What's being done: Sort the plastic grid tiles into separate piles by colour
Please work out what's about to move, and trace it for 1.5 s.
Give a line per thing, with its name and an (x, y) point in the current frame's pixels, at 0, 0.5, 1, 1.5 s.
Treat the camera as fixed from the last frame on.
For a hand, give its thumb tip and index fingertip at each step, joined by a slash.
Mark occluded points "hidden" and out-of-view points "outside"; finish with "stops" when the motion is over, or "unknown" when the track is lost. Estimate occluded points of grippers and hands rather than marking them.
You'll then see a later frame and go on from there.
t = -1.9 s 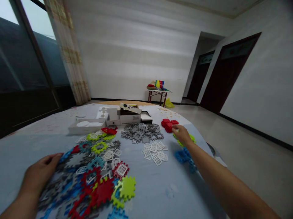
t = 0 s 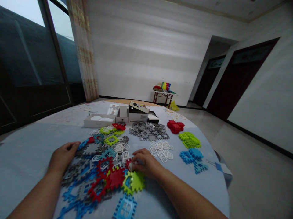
white lattice tile: (131, 166) (162, 145) hidden hidden
right hand: (132, 169)/(131, 163) (164, 140)/(161, 137) (140, 160)/(136, 156) (137, 162)/(135, 160)

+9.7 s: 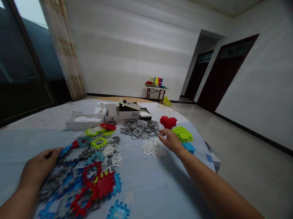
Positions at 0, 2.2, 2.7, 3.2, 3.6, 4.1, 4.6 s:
light blue window tile: (118, 212) (140, 159) (182, 149) (186, 150) hidden hidden hidden
blue square grid tile: (116, 184) (116, 184) (116, 184) (116, 184) (110, 172) (127, 167) (129, 172)
right hand: (159, 137)/(158, 134) (139, 169)/(139, 152) (178, 150)/(180, 143) (157, 153)/(156, 144) (118, 177)/(112, 160) (133, 167)/(128, 161) (130, 178)/(128, 161)

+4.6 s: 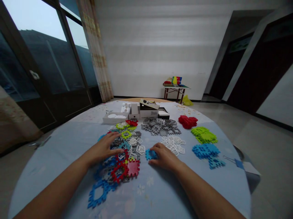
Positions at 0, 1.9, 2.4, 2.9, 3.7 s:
blue square grid tile: (151, 155) (161, 142) (213, 144) (211, 145) (208, 148)
solid red tile: (133, 168) (133, 168) (133, 168) (133, 168) (145, 156)
right hand: (151, 164)/(149, 151) (158, 149)/(159, 138) (208, 144)/(213, 140) (190, 138)/(191, 134) (148, 154)/(147, 158)

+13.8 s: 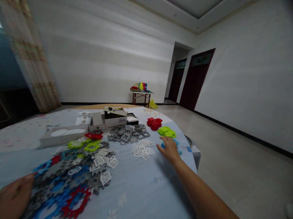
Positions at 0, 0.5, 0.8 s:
right hand: (159, 145)/(160, 138) (107, 189)/(102, 175) (108, 188)/(106, 182)

